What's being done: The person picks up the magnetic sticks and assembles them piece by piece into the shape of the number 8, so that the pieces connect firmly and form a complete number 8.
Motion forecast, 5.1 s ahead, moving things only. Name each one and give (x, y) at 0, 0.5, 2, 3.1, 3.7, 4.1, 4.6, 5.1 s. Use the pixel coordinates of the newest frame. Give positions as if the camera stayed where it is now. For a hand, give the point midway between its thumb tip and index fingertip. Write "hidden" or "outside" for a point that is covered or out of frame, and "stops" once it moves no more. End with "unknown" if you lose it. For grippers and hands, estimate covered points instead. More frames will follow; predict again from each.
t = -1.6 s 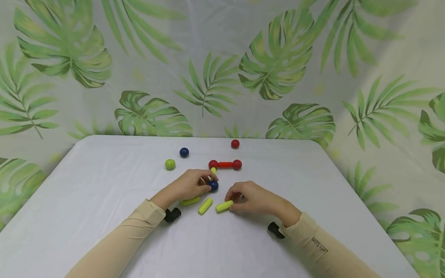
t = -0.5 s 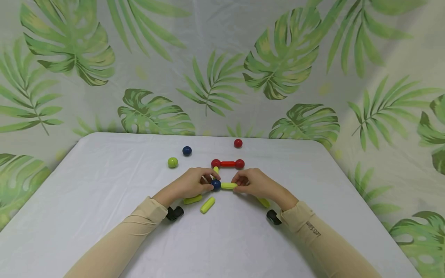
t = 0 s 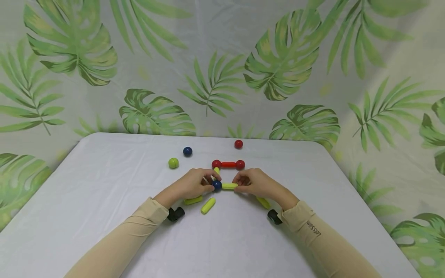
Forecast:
dark blue magnetic ball: (188, 151) (188, 151) (188, 151) (192, 153) (198, 152) (209, 151) (221, 154) (231, 159)
right hand: (237, 187) (237, 186) (200, 150) (193, 154) (199, 153) (210, 152) (222, 154) (233, 159)

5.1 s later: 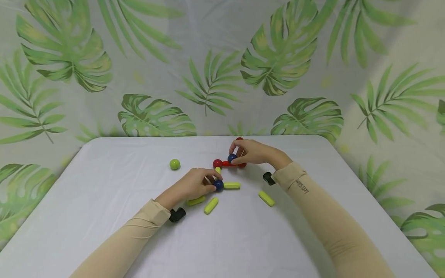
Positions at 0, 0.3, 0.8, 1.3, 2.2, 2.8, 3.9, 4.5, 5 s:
dark blue magnetic ball: (232, 159) (240, 164) (246, 176) (248, 180) (245, 181) stops
right hand: (234, 159) (241, 164) (248, 175) (249, 179) (247, 181) (245, 181) (246, 181) (237, 188) (223, 205)

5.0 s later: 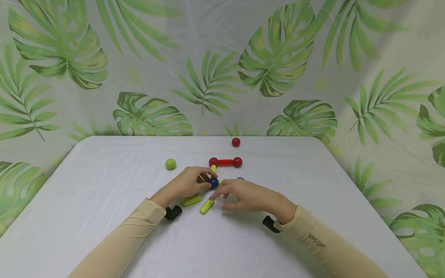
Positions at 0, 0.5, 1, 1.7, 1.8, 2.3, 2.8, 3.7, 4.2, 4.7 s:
yellow-green magnetic stick: (207, 206) (207, 207) (208, 210) (217, 212) (218, 210) (226, 195) (234, 179) (240, 169) stops
left hand: (216, 182) (216, 182) (217, 182) (217, 180) (218, 177) (219, 168) stops
right hand: (220, 205) (214, 210) (211, 211) (220, 212) (221, 211) (230, 195) (237, 179) (244, 168) stops

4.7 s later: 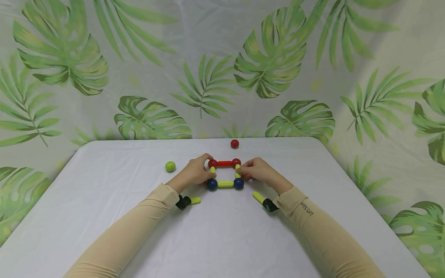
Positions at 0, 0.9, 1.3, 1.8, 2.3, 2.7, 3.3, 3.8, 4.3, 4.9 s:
left hand: (218, 167) (218, 167) (218, 167) (218, 167) (216, 167) (211, 174) (200, 193) (196, 200) (195, 203) (203, 204)
right hand: (241, 171) (241, 172) (241, 172) (241, 169) (231, 177) (226, 181) (220, 183) (218, 184) stops

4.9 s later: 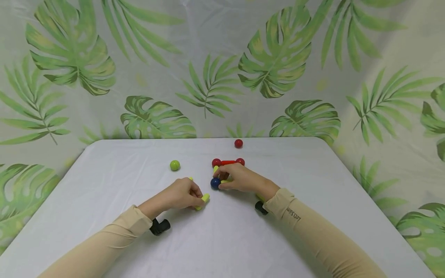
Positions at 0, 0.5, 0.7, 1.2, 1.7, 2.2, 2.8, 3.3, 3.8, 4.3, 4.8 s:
yellow-green magnetic stick: (202, 202) (210, 199) (212, 198) (215, 196) stops
left hand: (206, 203) (214, 199) (216, 198) (218, 196) (220, 196) (220, 196) (217, 194) (207, 184) (191, 165) (180, 158) (181, 160)

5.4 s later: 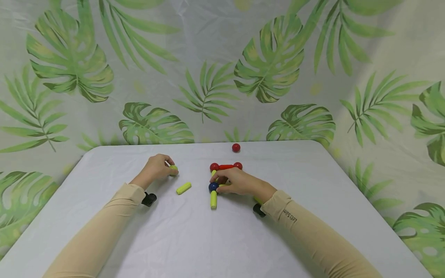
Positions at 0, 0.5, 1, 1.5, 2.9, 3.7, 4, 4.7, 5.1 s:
lime green magnetic ball: (173, 171) (174, 172) (183, 178) (195, 194) (213, 214) stops
left hand: (180, 169) (180, 170) (188, 177) (200, 194) (216, 213) stops
right hand: (216, 187) (217, 187) (216, 187) (216, 187) (217, 187) (217, 188) (222, 181) (249, 186) (258, 192)

